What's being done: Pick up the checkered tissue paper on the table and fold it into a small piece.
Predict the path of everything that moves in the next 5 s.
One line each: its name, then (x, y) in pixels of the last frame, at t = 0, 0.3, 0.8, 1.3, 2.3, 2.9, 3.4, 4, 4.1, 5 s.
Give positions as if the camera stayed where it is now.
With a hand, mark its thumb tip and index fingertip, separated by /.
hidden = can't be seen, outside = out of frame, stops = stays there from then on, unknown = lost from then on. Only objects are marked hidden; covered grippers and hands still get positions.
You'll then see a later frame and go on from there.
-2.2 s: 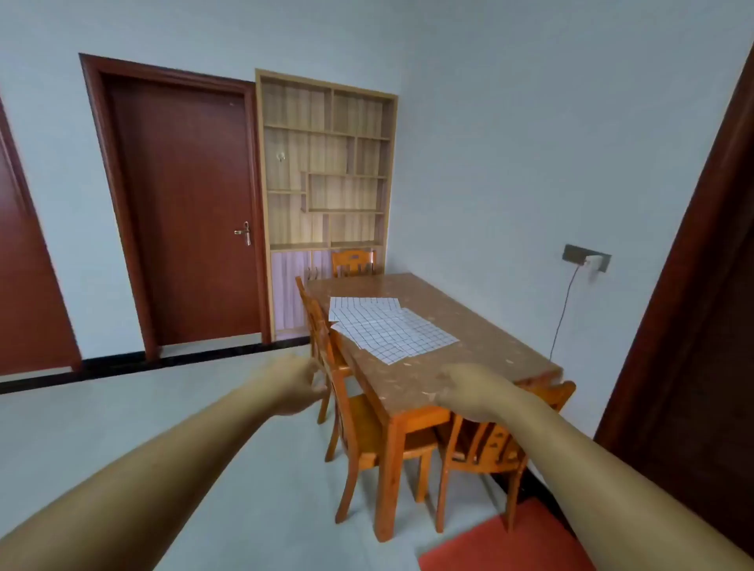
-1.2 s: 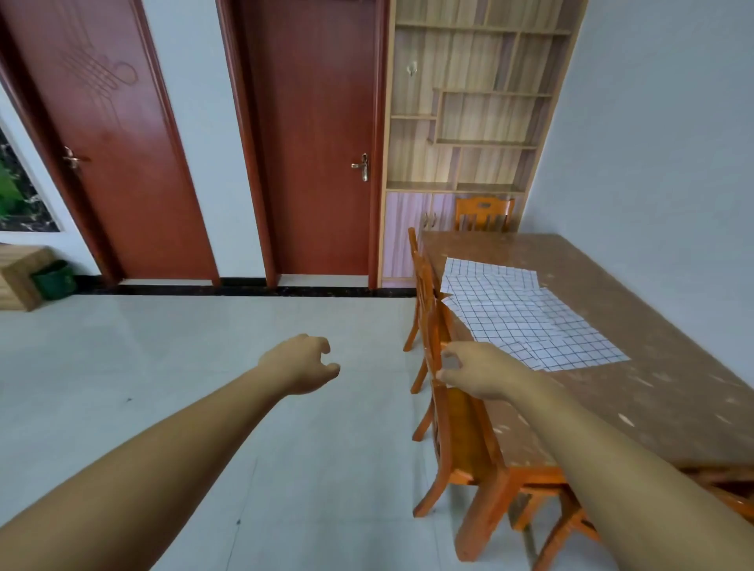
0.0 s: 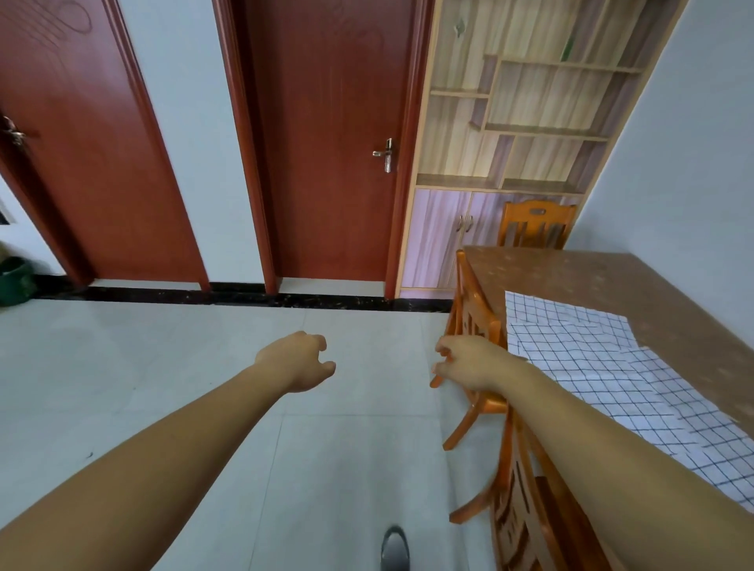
white checkered tissue paper: (583, 379) (583, 379) (583, 379) (583, 379) (583, 379) (583, 379) (583, 379) (583, 379) (583, 379) (605, 349)
left hand: (333, 360)/(323, 343) (350, 317)/(339, 306) (404, 251)/(395, 246) (451, 230)/(446, 230) (565, 298)/(576, 300) (562, 325)/(577, 327) (575, 349)/(591, 353) (615, 370)/(633, 369) (616, 371)/(636, 369) (640, 336)/(643, 335)
right hand: (431, 363)/(434, 347) (421, 320)/(424, 310) (458, 257)/(457, 254) (482, 243)/(482, 242) (591, 333)/(608, 343) (601, 372)/(619, 384) (613, 404)/(635, 423) (643, 395)/(668, 402) (643, 397)/(668, 403) (655, 361)/(657, 369)

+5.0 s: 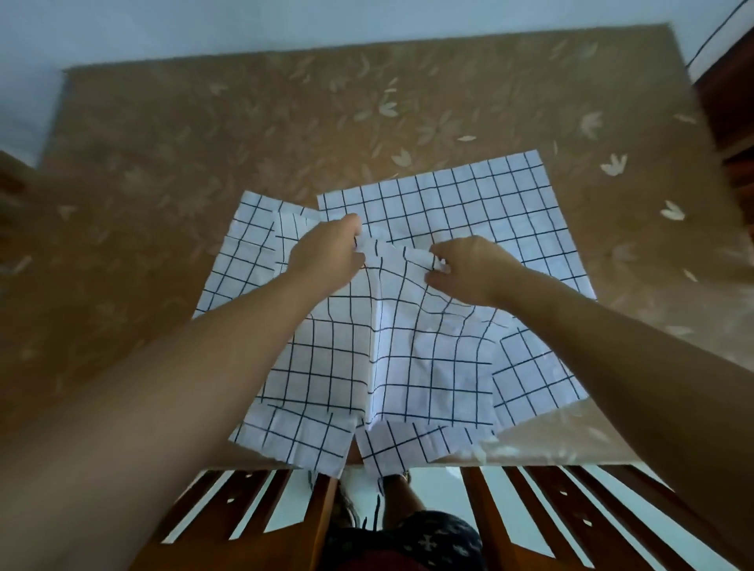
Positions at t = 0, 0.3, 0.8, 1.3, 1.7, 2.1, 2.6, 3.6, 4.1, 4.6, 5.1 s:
white checkered tissue paper: (377, 330) (365, 325) (202, 303) outside outside outside (127, 503) (408, 428) (479, 536) (484, 564) (433, 538)
left hand: (353, 251)/(354, 246) (321, 243)/(349, 235) (158, 264)/(148, 243) outside unknown
right hand: (427, 272)/(439, 274) (395, 305)/(414, 305) (257, 235)/(244, 166) (60, 300)/outside outside outside/(8, 359) (261, 324)/(305, 335) (667, 331)/(558, 243) (568, 390)/(521, 405) (455, 381)/(467, 407) (455, 344)/(476, 389)

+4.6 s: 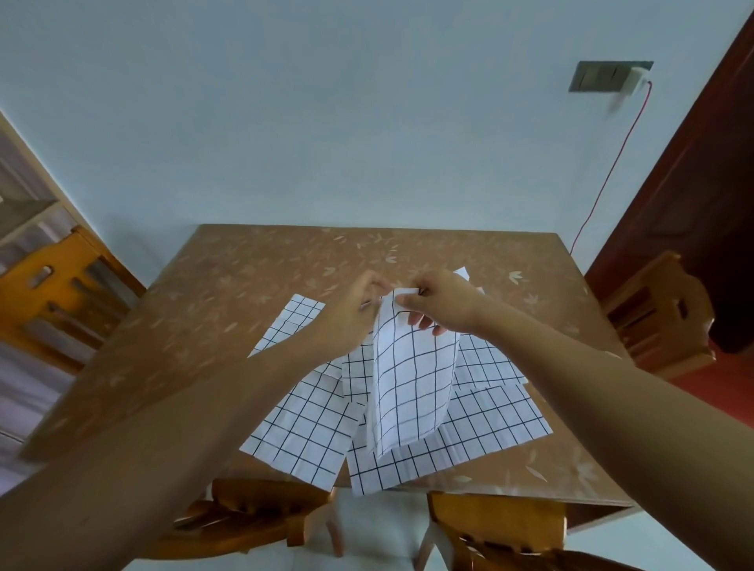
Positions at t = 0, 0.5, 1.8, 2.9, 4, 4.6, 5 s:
white checkered tissue paper: (410, 365) (391, 354) (348, 328) (383, 326) (411, 340) (376, 316) (314, 285)
left hand: (380, 300)/(392, 292) (403, 314)/(390, 301) (326, 278)/(333, 259) (301, 274)/(307, 271) (399, 247)/(401, 232) (314, 206)/(317, 211) (196, 196)/(199, 198)
right hand: (402, 299)/(406, 309) (403, 291)/(411, 313) (439, 310)/(427, 293) (455, 260)/(436, 262) (405, 268)/(398, 222) (405, 287)/(435, 302) (432, 257)/(424, 270)

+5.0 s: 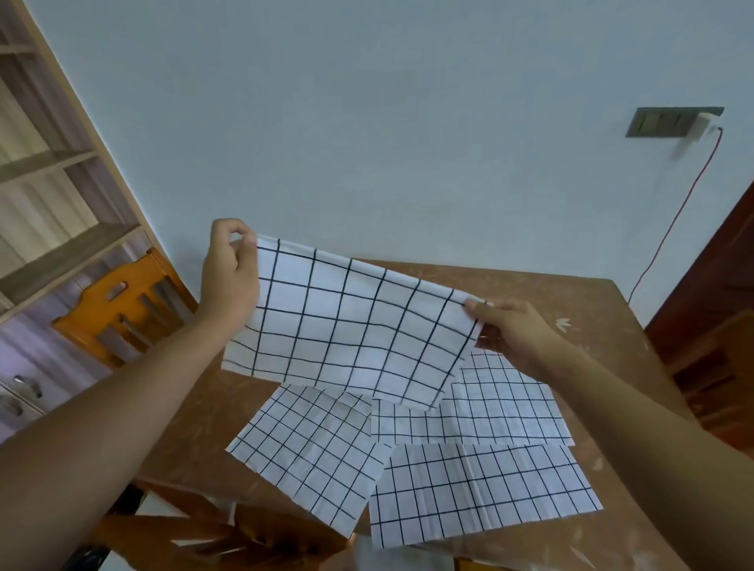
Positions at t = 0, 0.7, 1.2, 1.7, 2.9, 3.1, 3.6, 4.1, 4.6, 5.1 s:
white checkered tissue paper: (348, 324) (403, 340) (440, 333) (469, 368) (349, 360) (334, 333) (279, 320) (227, 332) (232, 336) (226, 342)
left hand: (250, 236)/(251, 237) (290, 269)/(299, 264) (338, 324)/(331, 284) (410, 342)/(421, 338) (286, 305)/(298, 303) (267, 295)/(266, 280) (228, 280)/(232, 278) (234, 284)/(233, 286) (188, 290)/(186, 287) (189, 287)/(183, 290)
right hand: (468, 304)/(459, 316) (493, 253)/(509, 286) (456, 254)/(471, 283) (453, 253)/(479, 279) (405, 313)/(404, 309) (396, 296)/(416, 277) (347, 297)/(343, 288) (247, 315)/(252, 299) (276, 294)/(264, 296) (285, 314)/(279, 287)

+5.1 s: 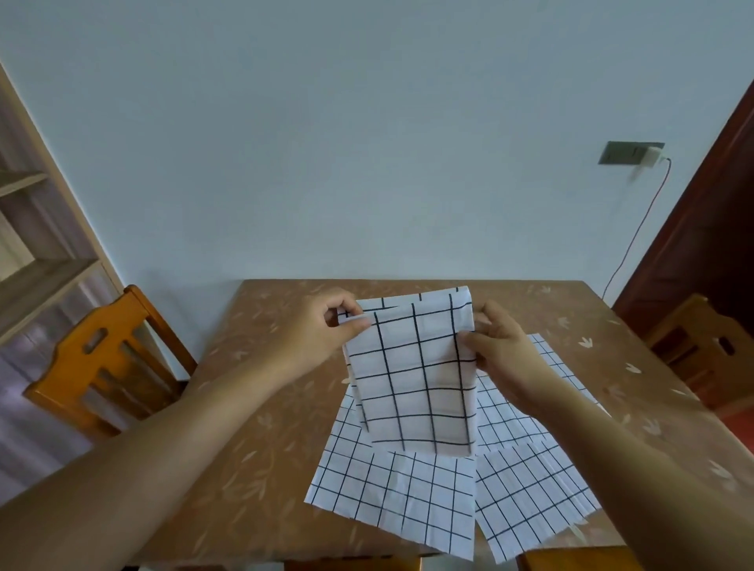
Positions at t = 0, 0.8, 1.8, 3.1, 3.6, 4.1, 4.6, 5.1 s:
white checkered tissue paper: (415, 373) (362, 360) (401, 360) (389, 356) (391, 353) (389, 370) (394, 370) (404, 367)
left hand: (370, 319)/(362, 323) (352, 298)/(346, 300) (351, 309)/(355, 310) (327, 245)/(365, 282) (358, 316)/(370, 317) (349, 336)/(361, 334) (348, 330)/(353, 318) (334, 336)/(348, 328)
right hand: (462, 336)/(451, 310) (439, 334)/(441, 337) (447, 306)/(450, 313) (418, 342)/(403, 342) (438, 340)/(424, 337) (455, 358)/(444, 353) (458, 344)/(454, 333) (472, 335)/(467, 335)

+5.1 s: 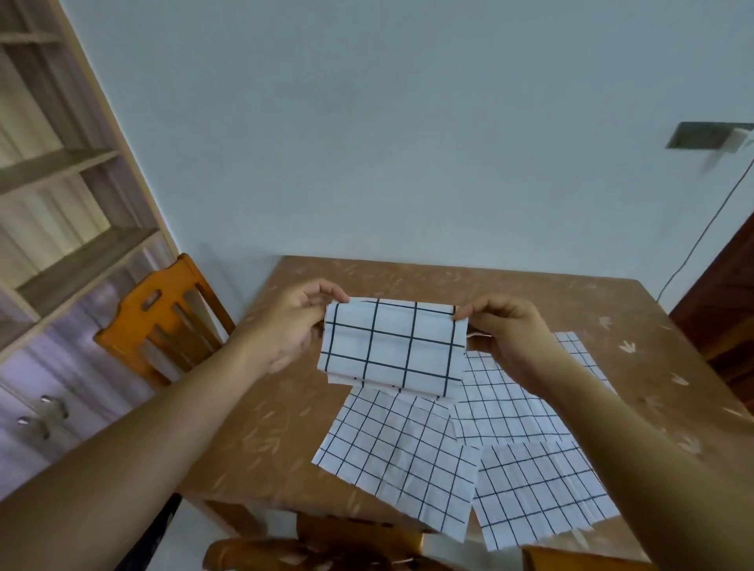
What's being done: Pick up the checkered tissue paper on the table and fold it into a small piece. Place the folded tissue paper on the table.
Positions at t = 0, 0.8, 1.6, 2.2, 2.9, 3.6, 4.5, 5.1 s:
white checkered tissue paper: (394, 346) (309, 413) (150, 400) (228, 373) (249, 356) (255, 334) stops
left hand: (332, 311)/(344, 304) (286, 417)/(283, 393) (130, 384)/(136, 371) (214, 377)/(217, 357) (230, 360)/(237, 351) (234, 342)/(243, 331) (252, 345)/(256, 322) (229, 352)/(229, 329)
right hand: (467, 321)/(456, 320) (338, 368)/(324, 361) (173, 402)/(174, 387) (244, 378)/(252, 364) (266, 369)/(260, 357) (260, 349)/(263, 335) (256, 341)/(274, 322) (265, 354)/(277, 346)

